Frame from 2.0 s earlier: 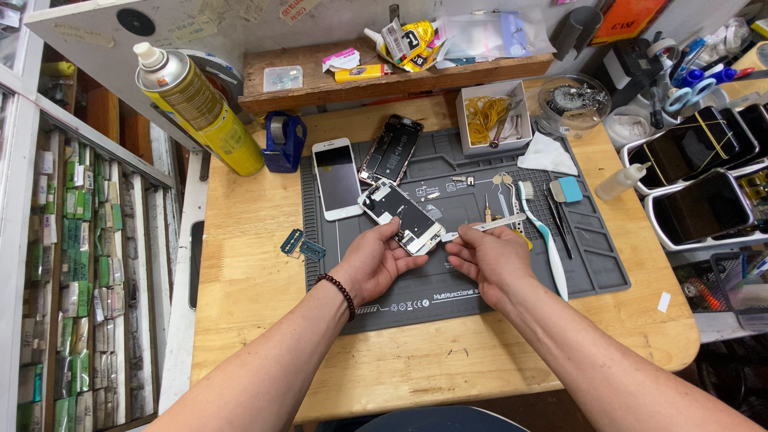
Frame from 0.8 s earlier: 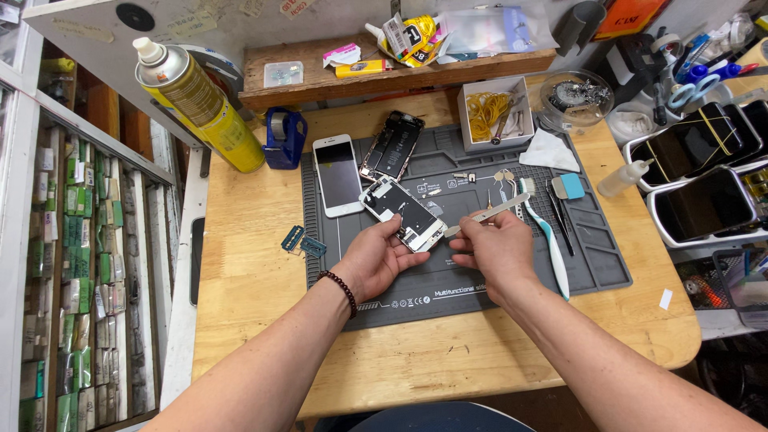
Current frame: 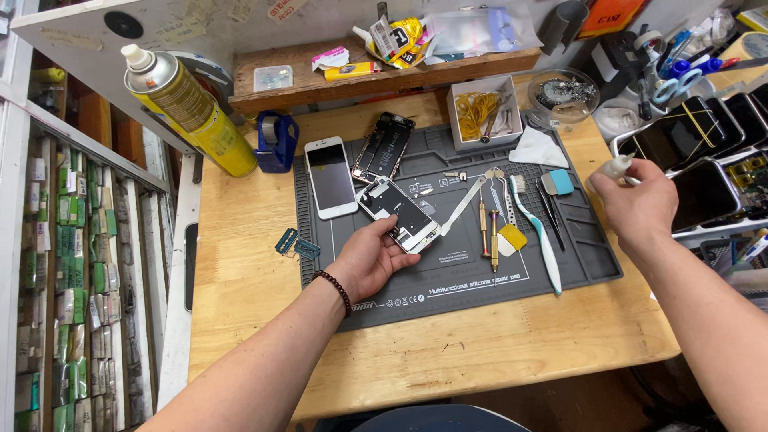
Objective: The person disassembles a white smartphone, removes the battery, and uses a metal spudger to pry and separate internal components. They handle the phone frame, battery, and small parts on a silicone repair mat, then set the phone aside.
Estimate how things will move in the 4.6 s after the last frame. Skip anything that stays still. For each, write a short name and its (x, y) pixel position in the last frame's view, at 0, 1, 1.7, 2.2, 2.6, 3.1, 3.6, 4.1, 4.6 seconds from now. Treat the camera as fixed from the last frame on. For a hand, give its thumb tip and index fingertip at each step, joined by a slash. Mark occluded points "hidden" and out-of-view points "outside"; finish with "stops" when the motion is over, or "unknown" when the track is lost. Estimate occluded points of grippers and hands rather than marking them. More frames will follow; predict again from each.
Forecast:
white phone screen assembly: (398, 216) (400, 216) (399, 216) (399, 216) (399, 216) (399, 210) (402, 199) (389, 199) (385, 201)
small translucent squeeze bottle: (610, 172) (475, 236) (474, 238) (475, 237) (474, 238) (622, 175) (609, 179) stops
right hand: (593, 177)/(615, 165) (478, 252)/(467, 224) (476, 254)/(467, 226) (477, 253)/(467, 226) (475, 254)/(466, 226) (604, 178)/(624, 165) (601, 193)/(639, 164) (484, 239)/(501, 241) (478, 243)/(500, 245)

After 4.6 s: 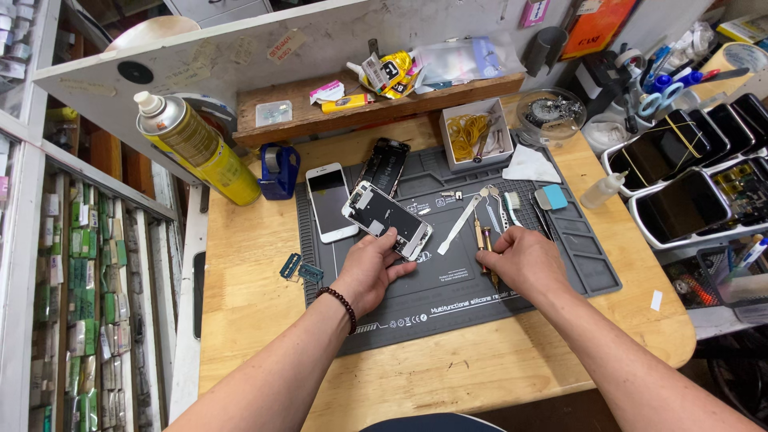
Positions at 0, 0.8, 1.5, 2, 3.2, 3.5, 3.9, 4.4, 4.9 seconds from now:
white phone screen assembly: (386, 221) (444, 244) (464, 243) (372, 188) (347, 189) (343, 192) (352, 192) (386, 223) (384, 234)
flat metal spudger: (460, 223) (460, 223) (460, 223) (460, 223) (452, 235) (452, 227) (453, 211) (495, 208) (475, 217)
left hand: (392, 228)/(400, 235) (419, 247)/(435, 224) (418, 240)/(443, 210) (381, 203)/(394, 211) (355, 199)/(367, 197) (351, 201)/(364, 198) (360, 202)/(371, 199) (397, 231)/(400, 230) (397, 243)/(398, 239)
right hand: (480, 258)/(502, 259) (480, 260)/(500, 261) (485, 259)/(501, 259) (479, 257)/(497, 240) (470, 236)/(459, 236) (460, 234)/(455, 229) (450, 195)/(439, 178) (466, 218)/(464, 223) (452, 222)/(447, 223)

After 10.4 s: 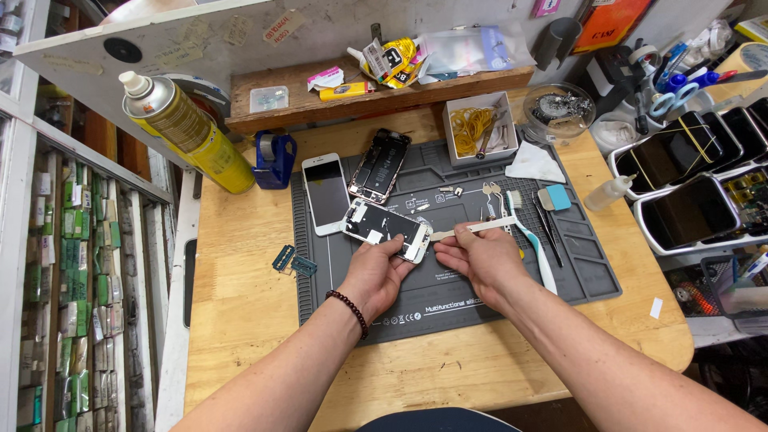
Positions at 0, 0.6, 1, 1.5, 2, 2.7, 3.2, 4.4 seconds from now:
flat metal spudger: (474, 228) (474, 225) (473, 223) (473, 221) (474, 223) (474, 222) (474, 223) (464, 213)

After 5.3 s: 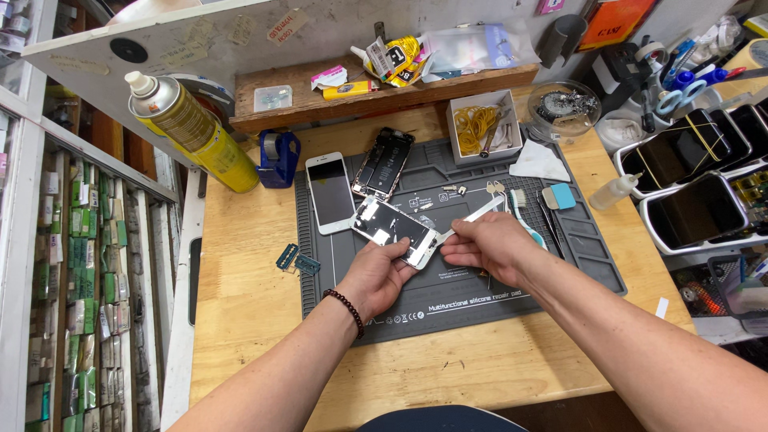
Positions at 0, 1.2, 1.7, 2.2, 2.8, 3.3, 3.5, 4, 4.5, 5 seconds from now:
white phone screen assembly: (396, 233) (397, 227) (403, 226) (405, 228) (362, 249) (416, 257) (427, 246) (422, 255) stops
flat metal spudger: (470, 218) (459, 235) (462, 231) (480, 225) (459, 245) (484, 214) (479, 207) (480, 200) (493, 187) (497, 196)
small home button part: hidden hidden hidden hidden (438, 250) (457, 213) (463, 198) (453, 201) (454, 189) (441, 192)
left hand: (404, 239)/(404, 232) (408, 235)/(408, 231) (415, 234)/(418, 231) (415, 236)/(418, 232) (372, 263)/(379, 260) (420, 269)/(423, 264) (431, 248)/(432, 251) (442, 190)/(452, 191) (444, 182)/(455, 188) (425, 188)/(435, 191)
right hand: (455, 221)/(451, 236) (437, 248)/(440, 248) (444, 248)/(445, 250) (463, 238)/(464, 237) (451, 257)/(454, 241) (465, 220)/(466, 225) (474, 207)/(470, 212) (468, 207)/(464, 219) (448, 195)/(458, 187) (465, 210)/(466, 202)

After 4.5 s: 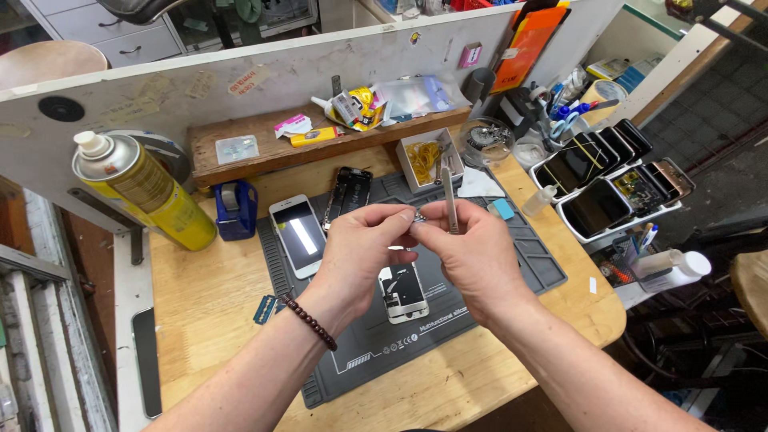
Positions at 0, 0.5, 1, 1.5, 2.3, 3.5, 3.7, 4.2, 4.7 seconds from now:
white phone screen assembly: (402, 286) (402, 286) (402, 286) (402, 286) (402, 286) (400, 273) (409, 257) (378, 235) (387, 223)
flat metal spudger: (451, 211) (452, 218) (450, 272) (449, 279) (454, 277) (437, 265) (442, 254) (476, 224) hidden
small home button part: (418, 217) (401, 222) (325, 229) (392, 211) hidden (394, 220) hidden hidden hidden
left hand: (407, 213)/(416, 216) (386, 220)/(394, 222) (319, 218)/(325, 219) (385, 202)/(385, 204) (383, 229)/(380, 227) (379, 276)/(382, 276) (383, 255)/(389, 256) (333, 207)/(386, 207) (340, 193)/(397, 199)
right hand: (415, 224)/(419, 215) (427, 235)/(424, 228) (439, 282)/(434, 284) (437, 289)/(430, 288) (442, 285)/(434, 284) (428, 275)/(421, 272) (426, 262)/(418, 262) (481, 226)/(480, 229) (490, 240)/(491, 240)

